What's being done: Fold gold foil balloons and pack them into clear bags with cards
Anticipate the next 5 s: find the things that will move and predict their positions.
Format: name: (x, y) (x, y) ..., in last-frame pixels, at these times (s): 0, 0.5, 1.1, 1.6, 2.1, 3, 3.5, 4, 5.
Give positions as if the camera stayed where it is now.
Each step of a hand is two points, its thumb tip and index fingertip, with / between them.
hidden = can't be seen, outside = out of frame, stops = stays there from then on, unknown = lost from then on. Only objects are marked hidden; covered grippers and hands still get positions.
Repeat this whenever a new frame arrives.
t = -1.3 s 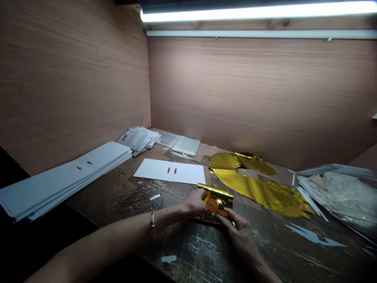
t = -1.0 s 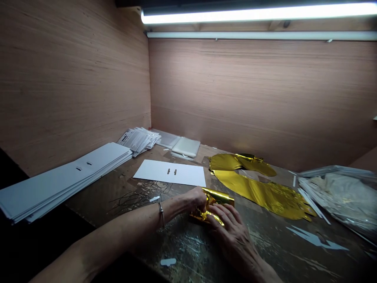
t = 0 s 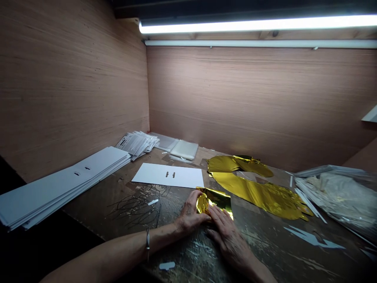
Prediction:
gold foil balloon: (213, 204) (214, 202) (219, 205) (219, 202) (221, 202) (226, 207) (231, 209) (223, 215) (208, 225)
white printed folding card: (169, 175) (169, 175) (169, 175) (169, 175) (169, 175) (169, 175) (169, 175) (169, 175) (177, 211)
left hand: (208, 216)/(205, 196) (206, 208)/(205, 195) (203, 242)/(223, 214) (211, 239)/(222, 215) (210, 195)/(209, 190) (219, 217)/(221, 216) (215, 206)/(224, 205) (179, 191)/(181, 172) (148, 184)/(143, 189)
right hand: (211, 230)/(207, 209) (217, 217)/(208, 207) (229, 222)/(221, 221) (230, 224)/(221, 222) (234, 212)/(233, 211) (236, 216)/(231, 220) (237, 218)/(230, 212) unknown

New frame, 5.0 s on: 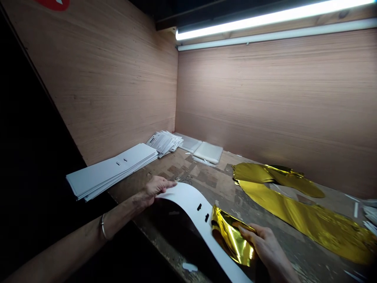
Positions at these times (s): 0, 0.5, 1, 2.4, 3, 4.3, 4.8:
gold foil balloon: (234, 237) (232, 245) hidden hidden hidden hidden hidden
white printed folding card: (201, 214) (201, 214) (226, 239) (234, 240) (232, 239) (236, 217) (233, 212)
left hand: (175, 182)/(169, 185) (185, 186)/(185, 183) (230, 276)/(233, 229) (220, 222)/(225, 218) (218, 227)/(225, 224) (219, 206)/(216, 199) (219, 205)/(218, 198)
right hand: (238, 227)/(238, 237) (240, 232)/(239, 241) (240, 240)/(230, 238) unknown

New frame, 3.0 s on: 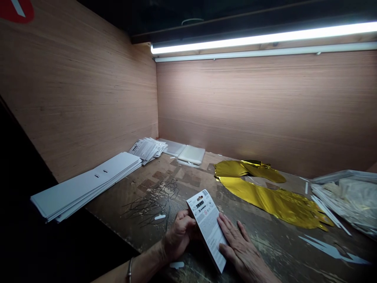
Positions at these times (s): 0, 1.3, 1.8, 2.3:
white printed folding card: (209, 227) (210, 207) (207, 204) (211, 202)
left hand: (199, 220)/(205, 216) (201, 202)/(199, 197) (201, 201)/(200, 195) (202, 198)/(201, 196)
right hand: (221, 243)/(217, 218) (239, 216)/(235, 216) (232, 207)/(229, 208) (225, 218)/(221, 216)

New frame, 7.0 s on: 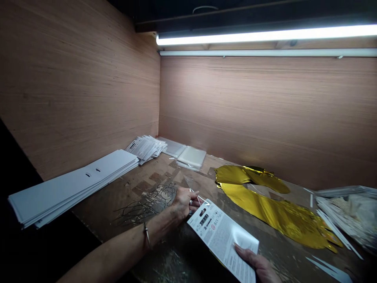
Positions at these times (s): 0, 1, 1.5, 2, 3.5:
white printed folding card: (229, 233) (225, 231) (226, 225) (224, 223) (233, 200)
clear plastic bag: (204, 206) (216, 220) (225, 222) (224, 222) (233, 201)

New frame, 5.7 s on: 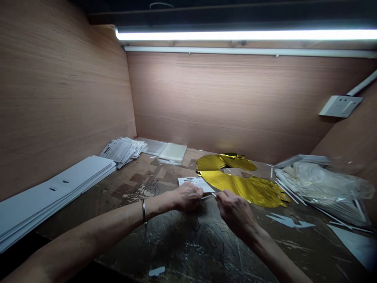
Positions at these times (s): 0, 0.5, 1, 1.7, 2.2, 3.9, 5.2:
white printed folding card: (196, 186) (193, 193) (193, 194) (193, 199) (194, 201) hidden (142, 170)
clear plastic bag: (197, 189) (194, 196) (195, 198) (194, 204) (196, 206) hidden (142, 170)
gold foil balloon: (238, 186) (238, 186) (238, 186) (238, 186) (238, 186) (238, 186) (234, 178)
left hand: (197, 200)/(198, 200) (193, 212)/(196, 212) (196, 215)/(194, 213) (202, 209)/(202, 195) (202, 209)/(203, 196) unknown
right hand: (219, 197)/(218, 204) (211, 210)/(212, 207) (210, 213)/(209, 212) (214, 226)/(213, 232) unknown

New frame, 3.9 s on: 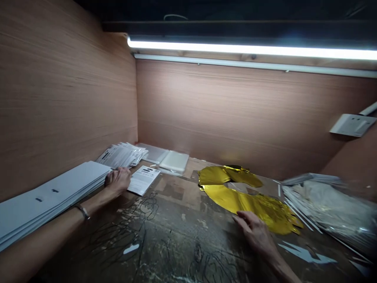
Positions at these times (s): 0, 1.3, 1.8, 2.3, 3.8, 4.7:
gold foil balloon: (243, 202) (238, 192) (236, 194) (233, 199) (222, 199) (227, 202)
right hand: (234, 215)/(233, 213) (234, 166)/(234, 170) unknown

